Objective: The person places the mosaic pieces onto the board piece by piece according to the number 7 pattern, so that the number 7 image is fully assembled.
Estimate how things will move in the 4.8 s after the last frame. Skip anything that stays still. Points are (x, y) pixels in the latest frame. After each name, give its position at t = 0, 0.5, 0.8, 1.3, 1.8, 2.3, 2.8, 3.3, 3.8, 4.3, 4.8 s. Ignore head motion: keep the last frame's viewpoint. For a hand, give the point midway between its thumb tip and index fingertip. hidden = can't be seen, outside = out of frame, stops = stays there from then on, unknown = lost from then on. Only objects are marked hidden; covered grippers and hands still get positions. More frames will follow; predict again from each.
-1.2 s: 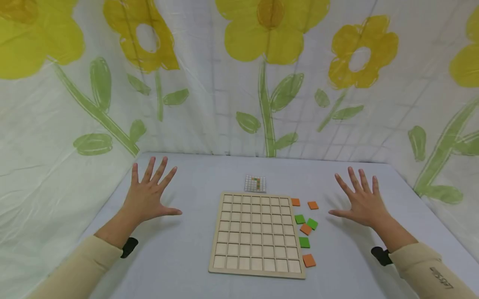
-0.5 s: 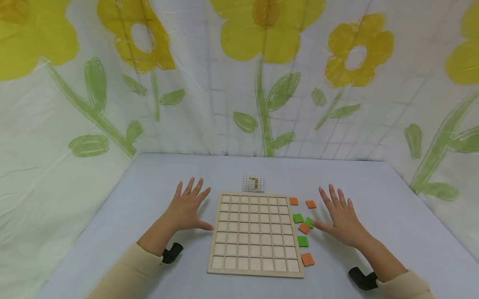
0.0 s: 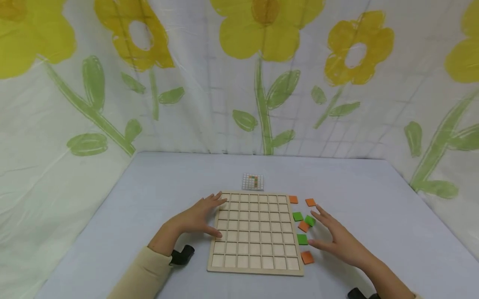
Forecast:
orange square mosaic tile: (307, 257) (307, 257) (307, 257) (307, 258) (308, 258) (302, 244) (288, 229) (266, 212) (249, 201) (241, 199) (244, 203)
right hand: (306, 226) (305, 248) (306, 256) (305, 259) (307, 260) (300, 246) (286, 229) (263, 213) (248, 203) (239, 201) (242, 205)

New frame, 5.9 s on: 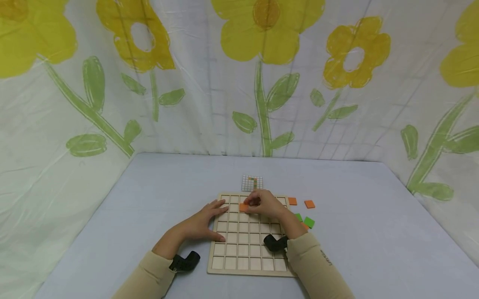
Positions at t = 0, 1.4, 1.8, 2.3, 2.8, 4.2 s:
right hand: (241, 208) (265, 207) (281, 220) (295, 233) (302, 243) (301, 243)

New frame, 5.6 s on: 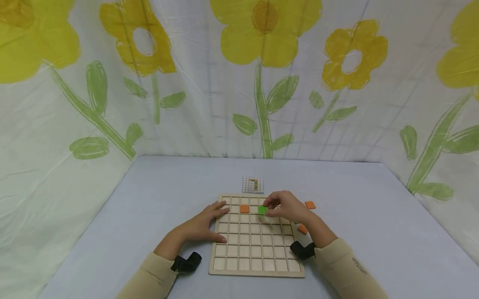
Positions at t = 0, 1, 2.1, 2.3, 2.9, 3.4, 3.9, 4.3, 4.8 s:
green square mosaic tile: (263, 210) (253, 207) stops
right hand: (260, 211) (251, 209) (253, 210) (252, 210) (251, 210) (256, 203) (274, 210) (287, 220) (301, 231)

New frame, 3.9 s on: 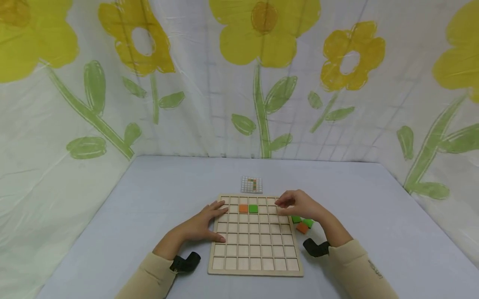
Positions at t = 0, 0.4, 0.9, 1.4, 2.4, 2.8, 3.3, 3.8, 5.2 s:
orange square mosaic tile: (302, 228) (302, 228) (302, 228) (303, 228) (303, 228) (299, 225) (286, 216) (274, 210) (263, 209)
right hand: (273, 210) (286, 219) (300, 230) (304, 235) (303, 231) (300, 228) (287, 218) (273, 212) (262, 210)

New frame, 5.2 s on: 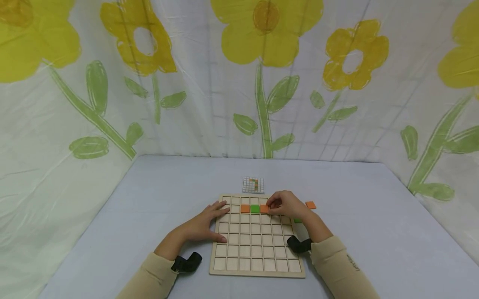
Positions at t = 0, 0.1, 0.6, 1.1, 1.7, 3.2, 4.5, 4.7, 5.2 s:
green square mosaic tile: (308, 220) (308, 220) (308, 220) (308, 220) (308, 220) (308, 218) (298, 211) (294, 209) (280, 209)
right hand: (264, 210) (264, 210) (263, 211) (270, 206) (295, 213) (306, 221) (297, 212) (292, 211) (278, 210)

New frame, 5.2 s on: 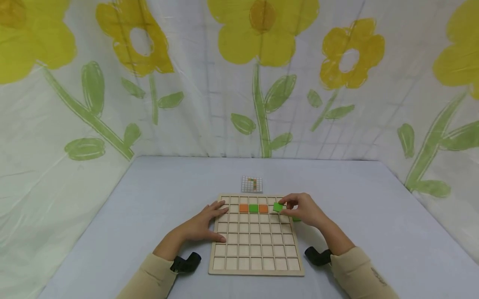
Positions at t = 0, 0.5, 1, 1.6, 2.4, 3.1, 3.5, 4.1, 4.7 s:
green square mosaic tile: (278, 208) (267, 210) (263, 215) stops
right hand: (276, 210) (265, 211) (261, 215) (262, 219) (262, 219) (278, 206) (295, 202) (305, 201) (306, 204)

